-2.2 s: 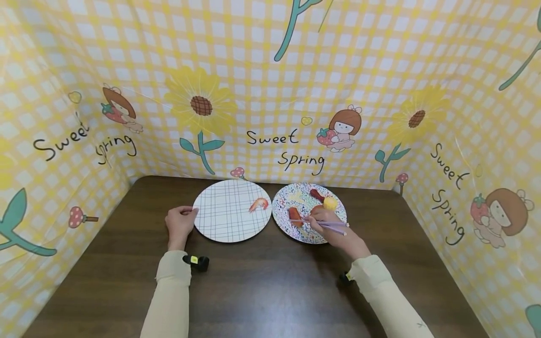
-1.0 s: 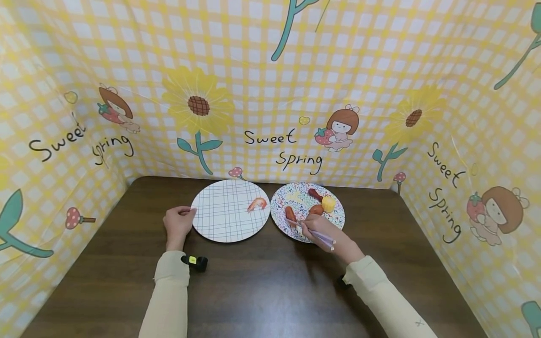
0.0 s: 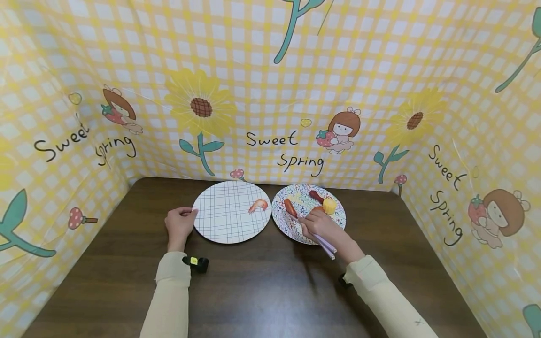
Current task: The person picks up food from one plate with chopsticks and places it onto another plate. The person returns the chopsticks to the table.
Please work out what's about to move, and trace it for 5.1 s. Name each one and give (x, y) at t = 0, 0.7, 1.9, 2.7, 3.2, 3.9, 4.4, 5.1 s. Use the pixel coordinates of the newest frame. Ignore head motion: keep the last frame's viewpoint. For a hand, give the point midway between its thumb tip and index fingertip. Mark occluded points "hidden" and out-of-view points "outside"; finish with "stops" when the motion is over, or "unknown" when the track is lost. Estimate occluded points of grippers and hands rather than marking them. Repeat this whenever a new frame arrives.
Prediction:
pair of purple chopsticks: (314, 236) (310, 234) (286, 232) (277, 226) (291, 223) (319, 217) (339, 211) (350, 212)
brown chicken wing: (290, 208) (284, 206) (261, 211) (249, 219) stops
right hand: (291, 221) (285, 219) (264, 224) (260, 227) (269, 223) (296, 215) (314, 208) (327, 210)

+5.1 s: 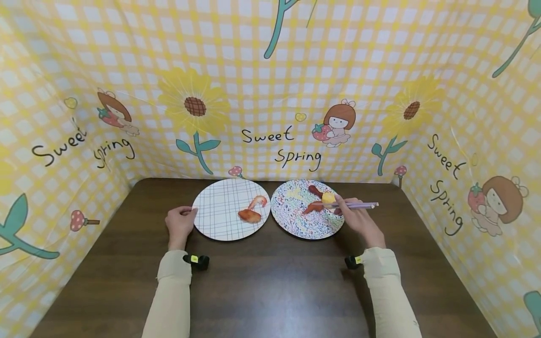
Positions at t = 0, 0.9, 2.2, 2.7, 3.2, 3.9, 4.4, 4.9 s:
pair of purple chopsticks: (348, 206) (340, 206) (342, 207) (338, 208) stops
reddish-brown chicken drumstick: (314, 207) (310, 213) (308, 209) (311, 207) (317, 198) (318, 196) (315, 198) (312, 200)

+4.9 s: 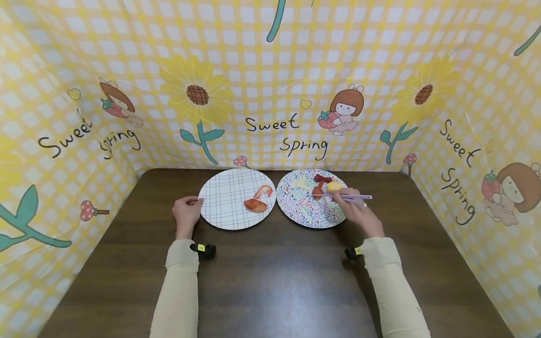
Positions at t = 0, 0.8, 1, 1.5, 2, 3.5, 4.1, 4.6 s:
pair of purple chopsticks: (343, 196) (337, 198) (339, 197) (338, 200) (337, 202) (332, 206) (328, 203) (318, 203)
reddish-brown chicken drumstick: (318, 191) (314, 191) (315, 191) (317, 192) (318, 192) (311, 186) (306, 183) (297, 185)
right hand: (323, 200) (320, 200) (322, 200) (320, 202) (317, 201) (310, 200) (303, 197) (294, 197)

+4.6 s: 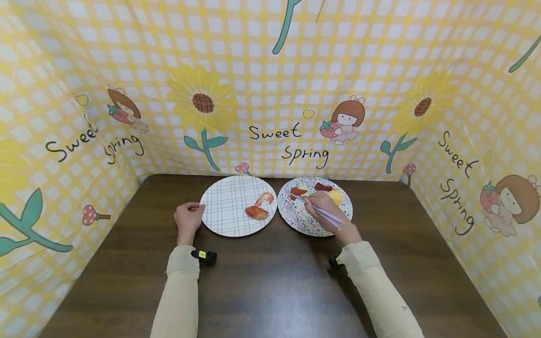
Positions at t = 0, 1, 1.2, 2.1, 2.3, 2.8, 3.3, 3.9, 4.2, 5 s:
pair of purple chopsticks: (320, 210) (287, 215) (279, 219) (265, 221) (266, 221) (262, 218) (277, 213) (317, 211) (343, 211) (361, 211)
reddish-brown chicken drumstick: (298, 192) (266, 200) (258, 205) (239, 217) stops
right hand: (296, 204) (264, 212) (253, 216) (243, 218) (242, 217) (243, 218) (258, 215) (294, 210) (318, 210) (338, 204)

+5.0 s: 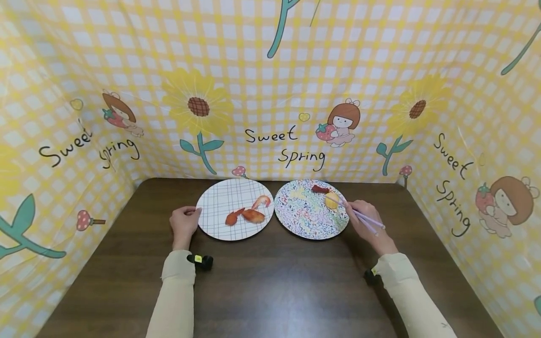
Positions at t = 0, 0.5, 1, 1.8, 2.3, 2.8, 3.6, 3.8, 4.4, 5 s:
pair of purple chopsticks: (358, 213) (358, 215) (347, 218) (347, 218) (347, 216) (348, 218) (339, 218) (335, 218) (318, 217) (297, 211)
round yellow food piece: (332, 200) (334, 200) (332, 200) (333, 201) (332, 200) (330, 199) (319, 195) (313, 196) (296, 194) (276, 191)
right hand: (335, 206) (336, 209) (328, 212) (331, 214) (331, 213) (330, 214) (320, 211) (314, 211) (295, 209) (277, 205)

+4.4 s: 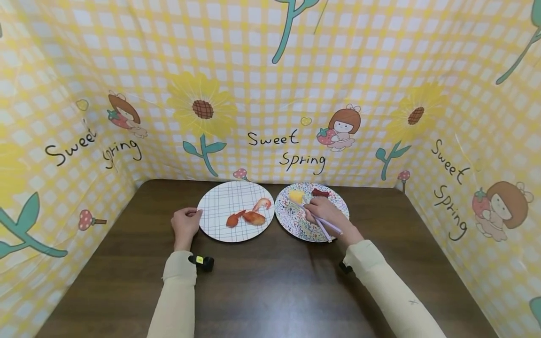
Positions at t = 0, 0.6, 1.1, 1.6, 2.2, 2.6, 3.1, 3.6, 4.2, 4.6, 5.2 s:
pair of purple chopsticks: (319, 219) (298, 213) (283, 211) (271, 209) (264, 210) (268, 209) (292, 206) (323, 208) (343, 204) stops
round yellow food piece: (297, 196) (277, 193) (264, 193) (254, 195) (249, 199) stops
right hand: (296, 211) (278, 207) (263, 206) (251, 205) (246, 210) (248, 209) (269, 205) (299, 206) (323, 203) (322, 198) (324, 203)

